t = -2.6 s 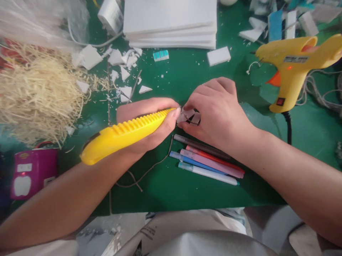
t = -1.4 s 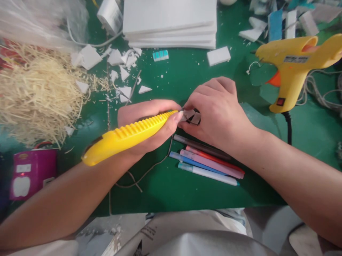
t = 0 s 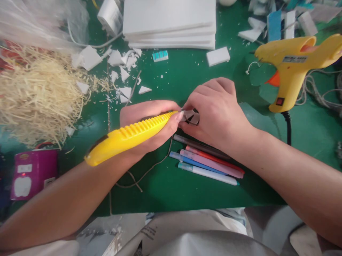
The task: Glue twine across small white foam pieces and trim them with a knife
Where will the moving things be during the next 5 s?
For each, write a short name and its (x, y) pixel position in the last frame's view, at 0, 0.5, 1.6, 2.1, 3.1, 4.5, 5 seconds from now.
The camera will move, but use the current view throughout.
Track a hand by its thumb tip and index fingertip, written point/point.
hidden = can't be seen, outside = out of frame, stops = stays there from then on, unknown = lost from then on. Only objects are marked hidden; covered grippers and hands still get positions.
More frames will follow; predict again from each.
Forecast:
yellow utility knife: (131, 135) (117, 139) (113, 142) (113, 145) (122, 144) (116, 137) (117, 136)
left hand: (179, 112)/(182, 113) (167, 112)/(174, 111) (166, 114)/(174, 114) (170, 116)/(176, 120) (177, 123)/(182, 126) (175, 119)/(179, 124) (179, 119)/(180, 123)
right hand: (183, 114)/(186, 115) (187, 117)/(184, 116) (186, 124)/(175, 102) (196, 126)/(174, 103) (193, 120)/(169, 108) stops

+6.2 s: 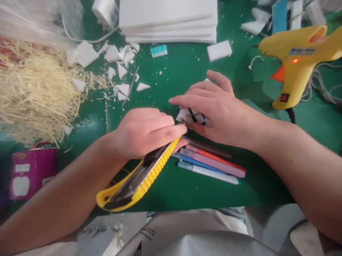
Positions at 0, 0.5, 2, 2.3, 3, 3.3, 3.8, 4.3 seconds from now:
yellow utility knife: (143, 174) (156, 179) (103, 142) (102, 143) (98, 149) (97, 149) (96, 148) (120, 145)
white foam pieces joined by twine: (195, 117) (195, 117) (195, 117) (203, 103) (193, 98) (191, 97) (192, 97) (196, 100)
left hand: (188, 141)/(184, 131) (186, 142)/(186, 137) (171, 114)/(174, 115) unknown
right hand: (191, 116)/(168, 105) (193, 116)/(168, 107) (193, 118)/(168, 102) (193, 111)/(169, 85) (188, 104)/(188, 76) (190, 107)/(189, 78) (191, 103)/(183, 76) (194, 95)/(181, 75)

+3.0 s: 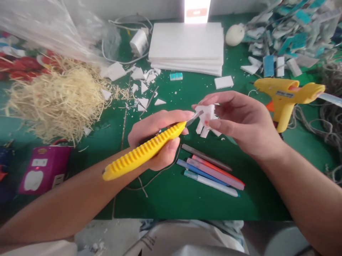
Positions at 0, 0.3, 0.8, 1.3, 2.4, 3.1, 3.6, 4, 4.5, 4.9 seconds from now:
yellow utility knife: (147, 150) (146, 150) (147, 149) (154, 149) (161, 150) (162, 150) (162, 150) (162, 150) (161, 151) (165, 153)
left hand: (183, 141)/(197, 118) (181, 141)/(194, 117) (183, 143)/(195, 113) (190, 140)/(200, 115) (193, 141)/(208, 115) (193, 141)/(208, 118) (194, 140)/(209, 117) (191, 137)/(207, 118) (188, 134)/(206, 122) (190, 134)/(208, 124)
right hand: (203, 123)/(205, 105) (204, 126)/(207, 107) (205, 123)/(203, 105) (205, 116)/(199, 102) (204, 116)/(200, 105) (203, 117)/(200, 108) (203, 117)/(200, 107) (203, 117)/(199, 107) stops

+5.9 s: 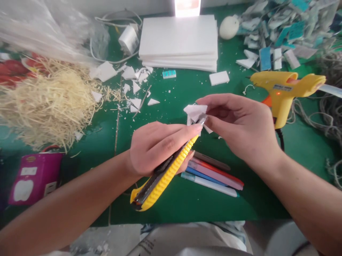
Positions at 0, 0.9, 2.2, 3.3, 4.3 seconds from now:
yellow utility knife: (165, 171) (166, 169) (169, 168) (159, 172) (156, 168)
left hand: (194, 147)/(203, 134) (192, 145)/(202, 131) (188, 144)/(204, 134) (184, 140)/(199, 135) (187, 144)/(200, 135)

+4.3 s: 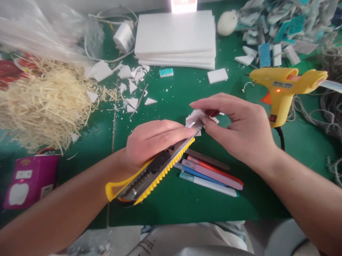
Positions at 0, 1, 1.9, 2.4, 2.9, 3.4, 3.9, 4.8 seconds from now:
left hand: (185, 144)/(198, 135) (185, 145)/(197, 135) (181, 142)/(197, 134) (180, 142)/(193, 134) (179, 141)/(192, 134) (177, 139)/(194, 132) (176, 137)/(201, 130) (179, 140)/(202, 130)

